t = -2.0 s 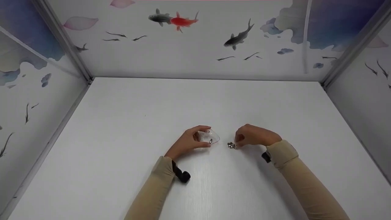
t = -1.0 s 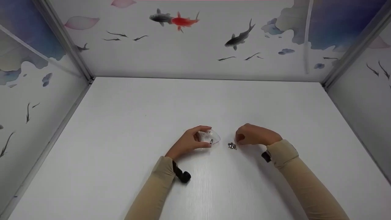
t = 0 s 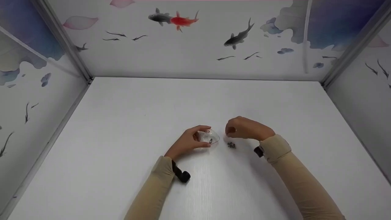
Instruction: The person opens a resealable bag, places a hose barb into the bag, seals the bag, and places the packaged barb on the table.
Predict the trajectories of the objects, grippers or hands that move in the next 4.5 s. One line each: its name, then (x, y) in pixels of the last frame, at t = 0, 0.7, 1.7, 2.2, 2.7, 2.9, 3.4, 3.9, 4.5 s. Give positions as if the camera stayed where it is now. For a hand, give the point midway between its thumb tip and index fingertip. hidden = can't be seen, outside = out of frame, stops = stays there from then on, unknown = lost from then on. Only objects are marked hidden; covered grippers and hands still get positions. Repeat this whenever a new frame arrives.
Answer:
small metal fitting: (227, 136) (217, 135) hidden hidden hidden hidden hidden hidden hidden
right hand: (230, 137) (221, 136) (220, 137) (228, 140) (232, 143) stops

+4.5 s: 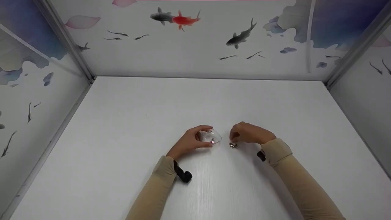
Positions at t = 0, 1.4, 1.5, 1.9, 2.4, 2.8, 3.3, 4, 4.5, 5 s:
small metal fitting: (232, 142) (221, 134) (220, 134) (217, 135) (208, 138) stops
right hand: (234, 142) (225, 136) (223, 136) (220, 136) (220, 136) (224, 137) (230, 140) (232, 144) stops

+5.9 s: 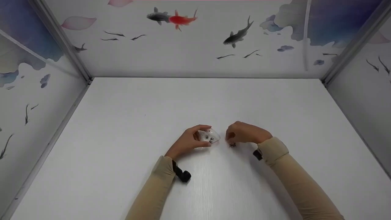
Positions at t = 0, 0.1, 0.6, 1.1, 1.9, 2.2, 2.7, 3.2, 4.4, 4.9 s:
small metal fitting: (229, 142) (228, 142) (225, 136) (221, 134) (215, 134) (215, 134) hidden hidden hidden hidden
right hand: (230, 143) (230, 142) (229, 138) (225, 135) (218, 135) (218, 135) (219, 135) (228, 139) (236, 144) (236, 144)

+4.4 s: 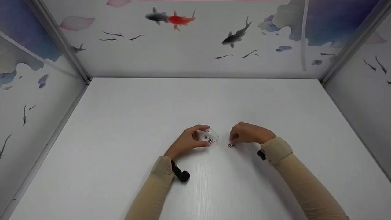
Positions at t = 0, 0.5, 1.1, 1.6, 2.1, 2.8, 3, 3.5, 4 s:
small metal fitting: (232, 142) (231, 142) (231, 142) (229, 139) (224, 136) (217, 135) (215, 135) hidden hidden
right hand: (234, 144) (235, 144) (234, 143) (232, 141) (228, 137) (220, 135) (219, 135) (218, 136) (227, 137)

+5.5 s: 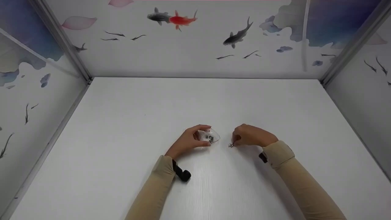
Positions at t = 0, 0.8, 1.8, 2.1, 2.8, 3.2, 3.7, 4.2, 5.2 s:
small metal fitting: (233, 144) (232, 140) (219, 134) (216, 134) (214, 135) hidden hidden hidden hidden
right hand: (236, 146) (234, 141) (222, 135) (219, 135) (217, 136) (220, 137) (228, 141) (230, 145) (230, 144)

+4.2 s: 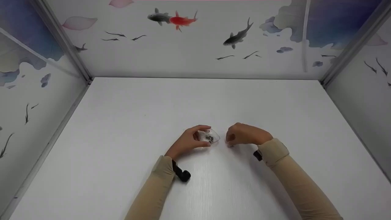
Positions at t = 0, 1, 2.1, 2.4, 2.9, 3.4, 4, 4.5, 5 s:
small metal fitting: (229, 145) (227, 144) (224, 138) (222, 136) (217, 135) (214, 135) hidden hidden hidden
right hand: (230, 145) (230, 145) (228, 140) (226, 138) (220, 136) (217, 136) (222, 138) (230, 142) (235, 147)

